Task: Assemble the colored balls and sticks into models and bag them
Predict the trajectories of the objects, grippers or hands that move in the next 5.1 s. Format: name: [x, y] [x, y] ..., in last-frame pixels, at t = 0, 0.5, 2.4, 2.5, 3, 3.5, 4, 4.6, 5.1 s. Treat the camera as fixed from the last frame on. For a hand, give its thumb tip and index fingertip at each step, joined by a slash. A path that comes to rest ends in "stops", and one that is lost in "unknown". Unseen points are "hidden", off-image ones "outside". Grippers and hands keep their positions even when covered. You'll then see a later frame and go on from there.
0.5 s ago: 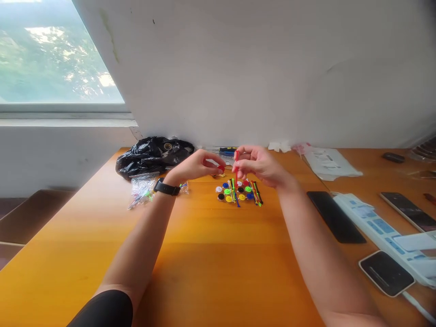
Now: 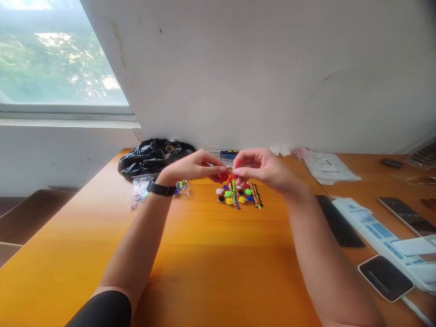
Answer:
red round plastic hub: [224, 175] [226, 177] [211, 171] [210, 170] [205, 187] [203, 194] stops
red plastic stick: [230, 173] [230, 177] [213, 170] [212, 170] [206, 187] [204, 196] stops
left hand: [229, 177]/[231, 178] [228, 185]/[231, 177] [212, 173]/[211, 171] [212, 172]/[210, 170] [205, 190]/[207, 188] [197, 188]/[207, 190] [218, 188]/[223, 187] [225, 195]/[228, 191] [225, 194]/[226, 190]

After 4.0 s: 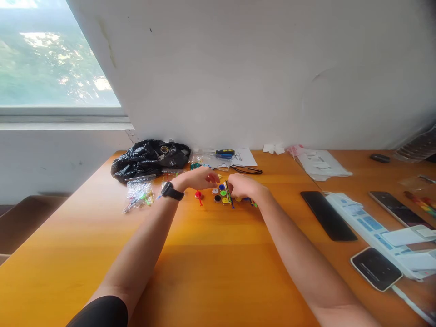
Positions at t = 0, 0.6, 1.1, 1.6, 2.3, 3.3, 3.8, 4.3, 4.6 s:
blue round plastic hub: [221, 187] [221, 187] [223, 188] [221, 184] [217, 177] [218, 174] [219, 170] [210, 182] [208, 190]
blue plastic stick: [230, 197] [230, 198] [229, 196] [224, 196] [222, 181] [223, 174] [222, 171] [212, 182] [208, 189]
left hand: [214, 187]/[219, 186] [221, 194]/[224, 189] [221, 193]/[222, 189] [220, 193]/[223, 192] [224, 168]/[222, 180] [222, 177]/[223, 175] [221, 176]/[222, 173] [208, 186]/[211, 186] [209, 187]/[206, 191]
right hand: [238, 198]/[233, 196] [236, 198]/[231, 196] [232, 194]/[230, 193] [229, 194]/[227, 193] [224, 185]/[223, 186] [222, 177]/[230, 181] [223, 173]/[226, 176] [224, 181]/[223, 182] [231, 192]/[227, 193]

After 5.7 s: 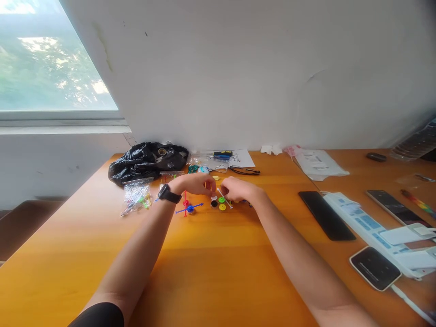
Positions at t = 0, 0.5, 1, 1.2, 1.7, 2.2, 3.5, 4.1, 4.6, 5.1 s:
white round plastic hub: [214, 197] [213, 196] [214, 184] [216, 175] [215, 167] [215, 162] [215, 159] hidden hidden hidden
white plastic stick: [225, 199] [224, 197] [219, 184] [218, 172] [217, 157] [211, 159] [212, 159] hidden hidden hidden
left hand: [213, 198]/[212, 195] [212, 201]/[211, 195] [214, 190]/[215, 187] [218, 181]/[218, 178] [219, 171]/[219, 165] [223, 165]/[221, 160] [222, 160]/[221, 158] [222, 163]/[219, 168] [224, 165]/[224, 170] [227, 168]/[230, 170]
right hand: [232, 200]/[226, 199] [227, 197]/[225, 196] [218, 187]/[222, 184] [217, 176]/[217, 170] [224, 157]/[218, 160] [219, 161]/[217, 157] [216, 151]/[214, 149] [217, 150]/[208, 160] [215, 152]/[209, 164] [220, 147]/[218, 168]

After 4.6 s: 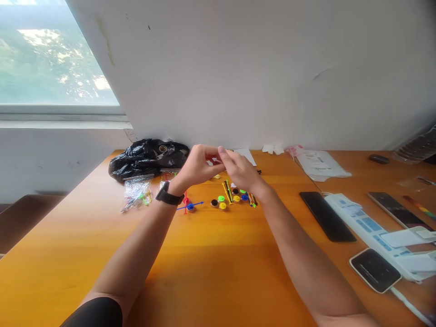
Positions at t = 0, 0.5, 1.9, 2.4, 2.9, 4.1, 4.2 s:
white round plastic hub: hidden hidden [229, 156] [225, 149] [214, 138] [222, 154] [222, 155]
white plastic stick: hidden hidden [232, 157] [230, 143] [214, 138] [224, 151] [226, 153]
left hand: [225, 163]/[226, 168] [228, 166]/[231, 168] [236, 159]/[233, 156] [233, 151]/[230, 148] [222, 141]/[218, 131] [225, 158]/[226, 144] [225, 158]/[227, 145]
right hand: [217, 150]/[211, 162] [222, 144]/[219, 166] [241, 133]/[238, 136] [216, 150]/[226, 128] [215, 156]/[216, 145] [217, 181]/[220, 181] [214, 182]/[219, 184]

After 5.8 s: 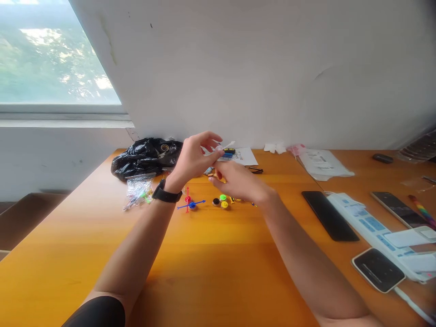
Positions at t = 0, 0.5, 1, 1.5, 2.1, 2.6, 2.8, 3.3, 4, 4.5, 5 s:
white round plastic hub: [219, 149] [217, 146] [216, 148] [215, 145] [213, 145] [215, 146] [215, 144] [215, 145] [216, 146] [215, 145] [210, 142]
white plastic stick: [221, 149] [217, 146] [219, 148] [215, 143] [213, 145] [217, 146] [214, 142] [217, 144] [219, 146] [217, 145] [211, 140]
left hand: [221, 151]/[222, 143] [220, 149]/[220, 142] [219, 150]/[221, 143] [217, 147]/[216, 142] [216, 146]/[216, 136] [217, 148]/[216, 139] [218, 147]/[217, 138] [218, 148]/[217, 140] [219, 150]/[219, 141] [218, 148]/[217, 141] [216, 146]/[214, 142]
right hand: [215, 178]/[210, 175] [226, 163]/[221, 151] [218, 168]/[214, 170] [213, 180]/[210, 181] [221, 166]/[216, 152] [228, 160]/[217, 145] [223, 169]/[213, 159] [227, 162]/[217, 142] [226, 160]/[214, 143] [214, 173]/[203, 169] [216, 170]/[207, 162]

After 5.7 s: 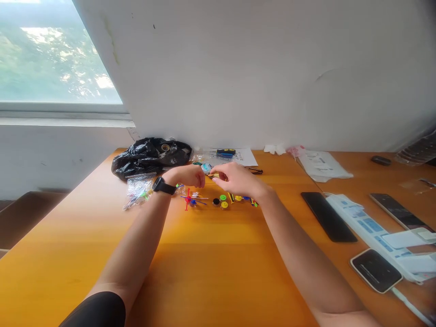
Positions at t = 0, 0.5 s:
left hand: [195, 184]/[202, 188] [195, 196]/[206, 195]
right hand: [217, 180]/[211, 180] [230, 196]/[223, 193]

